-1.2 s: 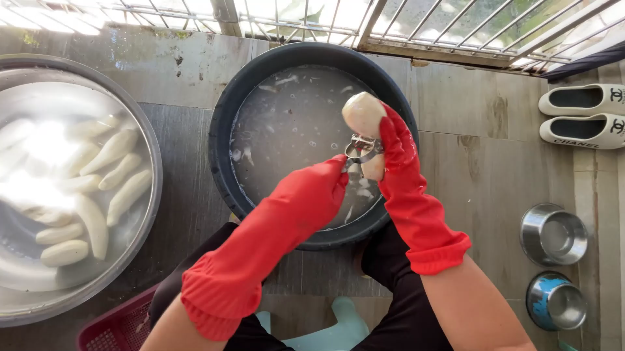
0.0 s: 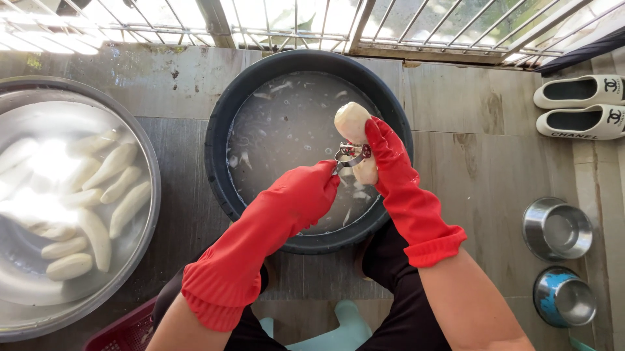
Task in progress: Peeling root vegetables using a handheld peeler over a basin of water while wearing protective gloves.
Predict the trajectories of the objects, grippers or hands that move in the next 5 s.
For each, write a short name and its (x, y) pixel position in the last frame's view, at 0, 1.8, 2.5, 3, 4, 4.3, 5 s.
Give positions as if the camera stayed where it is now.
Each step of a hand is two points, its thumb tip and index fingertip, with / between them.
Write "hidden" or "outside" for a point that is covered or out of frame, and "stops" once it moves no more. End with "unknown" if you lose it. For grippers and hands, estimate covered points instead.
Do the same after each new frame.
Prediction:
metal Y-shaped peeler: (349, 158) (359, 158) (362, 139) (366, 141) (354, 148) (366, 139) (371, 144)
curved white root vegetable with a narrow waist: (358, 141) (405, 115) (388, 117) (378, 125) (394, 124) (380, 123) (387, 122)
left hand: (336, 179)/(334, 168) (347, 184)/(343, 168) (351, 166)/(349, 149) (351, 170)/(349, 154) (345, 177)/(341, 158) (350, 168)/(347, 148) (355, 173)/(349, 152)
right hand: (373, 126)/(364, 122) (421, 102)/(399, 100) (411, 104)/(387, 103) (400, 112)/(382, 114) (412, 109)/(396, 102) (394, 120)/(379, 112) (406, 107)/(385, 104)

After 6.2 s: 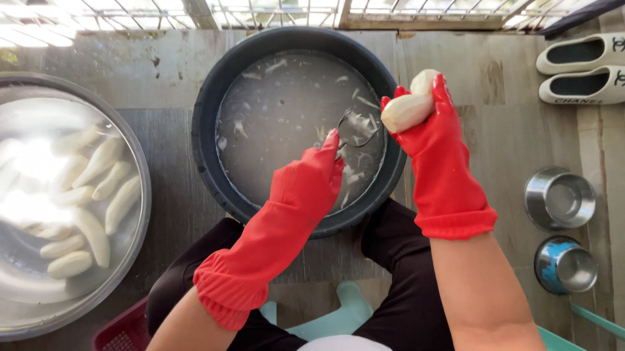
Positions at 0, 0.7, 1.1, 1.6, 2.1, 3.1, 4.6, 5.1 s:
metal Y-shaped peeler: (354, 132) (368, 126) (347, 158) (354, 135) (324, 121) (359, 136) (348, 109) (341, 139)
curved white root vegetable with a narrow waist: (412, 103) (391, 107) (414, 103) (395, 112) (409, 102) (380, 107) (361, 109) (361, 112)
left hand: (337, 167)/(333, 139) (349, 158)/(347, 127) (331, 178)/(329, 154) (328, 161)/(337, 130) (307, 151)/(310, 119) (344, 165)/(343, 133) (338, 147)/(328, 118) (325, 162)/(328, 146)
right hand: (433, 85)/(418, 87) (415, 85)/(390, 83) (441, 84)/(411, 88) (416, 86)/(385, 91) (431, 86)/(391, 80) (412, 85)/(385, 92) (378, 92)/(358, 99) (381, 98)/(362, 104)

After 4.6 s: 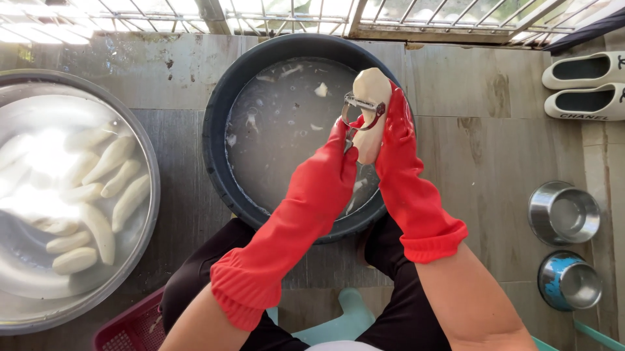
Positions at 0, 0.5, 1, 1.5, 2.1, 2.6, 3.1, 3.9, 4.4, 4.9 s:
metal Y-shaped peeler: (359, 114) (351, 143) (345, 110) (371, 112) (345, 125) (359, 109) (352, 135) (368, 120) (339, 120) (376, 131)
curved white root vegetable with a narrow waist: (371, 115) (372, 117) (385, 110) (379, 108) (376, 115) (373, 108) (369, 118) (379, 107) (376, 111) (385, 100)
left hand: (349, 151)/(339, 122) (335, 166)/(338, 150) (331, 145)/(326, 121) (362, 154)/(347, 115) (329, 149)/(331, 131) (359, 153)/(340, 119) (336, 154)/(338, 137) (359, 155)/(346, 127) (324, 149)/(326, 134) (356, 168)/(353, 135)
right hand: (389, 99)/(369, 105) (392, 105)/(373, 110) (408, 90)/(374, 90) (387, 105)/(361, 96) (398, 98)/(366, 99) (401, 97)/(369, 94) (391, 99)/(374, 98) (401, 89)/(371, 91) (389, 105)/(371, 96) (402, 92)/(378, 85)

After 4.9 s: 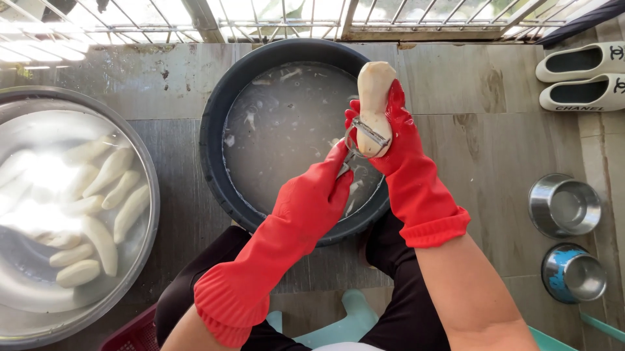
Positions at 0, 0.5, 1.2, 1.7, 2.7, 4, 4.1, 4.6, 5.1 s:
metal Y-shaped peeler: (364, 140) (369, 154) (367, 145) (368, 144) (360, 117) (347, 121) (348, 123) (320, 137) (332, 148)
curved white root vegetable with a narrow waist: (374, 108) (384, 112) (391, 113) (393, 110) (367, 108) (352, 112) (355, 112) (361, 115) (374, 109)
left hand: (346, 178)/(342, 145) (341, 179)/(348, 145) (348, 176)/(353, 148) (356, 178)/(359, 155) (350, 152)/(341, 121) (337, 161)/(327, 129) (337, 162)/(329, 131) (310, 167)/(310, 150) (325, 181)/(321, 154)
right hand: (390, 100)/(366, 93) (400, 101)/(380, 94) (405, 101)/(384, 92) (423, 103)/(392, 83) (391, 98)/(377, 85) (369, 91)/(350, 89) (373, 91)/(356, 89) (369, 97)/(356, 100) (397, 89)/(368, 91)

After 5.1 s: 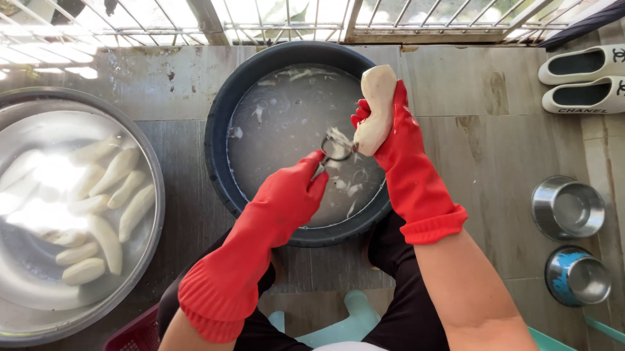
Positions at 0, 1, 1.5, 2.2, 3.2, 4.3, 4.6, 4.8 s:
metal Y-shaped peeler: (336, 148) (332, 155) (331, 155) (344, 146) (339, 142) (281, 105) (274, 114) (280, 123)
curved white root vegetable with a narrow waist: (378, 110) (392, 107) (391, 112) (381, 121) (382, 115) (333, 161) (310, 167) (311, 166)
left hand: (329, 181)/(326, 155) (324, 180)/(324, 156) (326, 177)/(326, 148) (322, 171)/(325, 148) (317, 170)/(322, 141) (273, 144)/(266, 110) (262, 145)/(257, 120) (264, 153)/(257, 123)
right hand: (401, 91)/(372, 93) (404, 102)/(394, 90) (409, 86)/(403, 91) (406, 97)/(392, 99) (399, 97)/(384, 99) (325, 145)/(330, 157) (306, 179)/(313, 162) (302, 181)/(303, 168)

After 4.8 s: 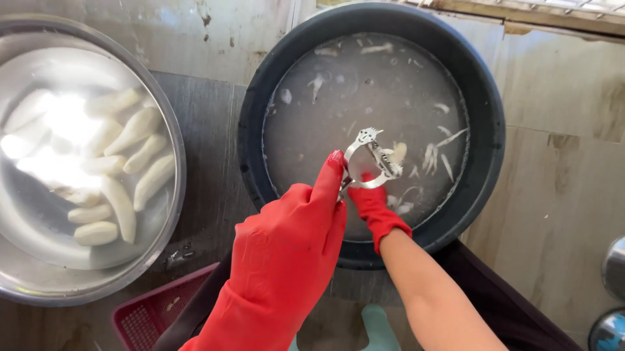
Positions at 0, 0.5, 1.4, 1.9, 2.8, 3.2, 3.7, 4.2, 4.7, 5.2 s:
metal Y-shaped peeler: (367, 163) (367, 156) (360, 158) (380, 196) (394, 232) (421, 262) (382, 211) (413, 240) (392, 224) (380, 208)
curved white root vegetable with a narrow waist: (360, 167) (370, 171) (347, 200) (374, 202) (424, 262) (422, 250) (427, 245) (420, 246) (420, 257) (420, 263)
left hand: (333, 202)/(333, 157) (332, 197)/(332, 154) (334, 198)/(330, 158) (357, 189)/(329, 214) (380, 198)/(340, 218) (409, 216)/(361, 236) (370, 178)/(333, 198) (403, 197)/(354, 218) (383, 184)/(342, 206) (370, 174)/(334, 193)
right hand: (344, 182)/(347, 165) (372, 160)/(354, 153) (356, 160)/(351, 157) (347, 206)/(362, 184) (408, 263)/(419, 247) (401, 260)/(416, 224) (407, 257)/(423, 221) (391, 253)/(407, 216) (392, 263)/(400, 228) (394, 272)/(390, 236)

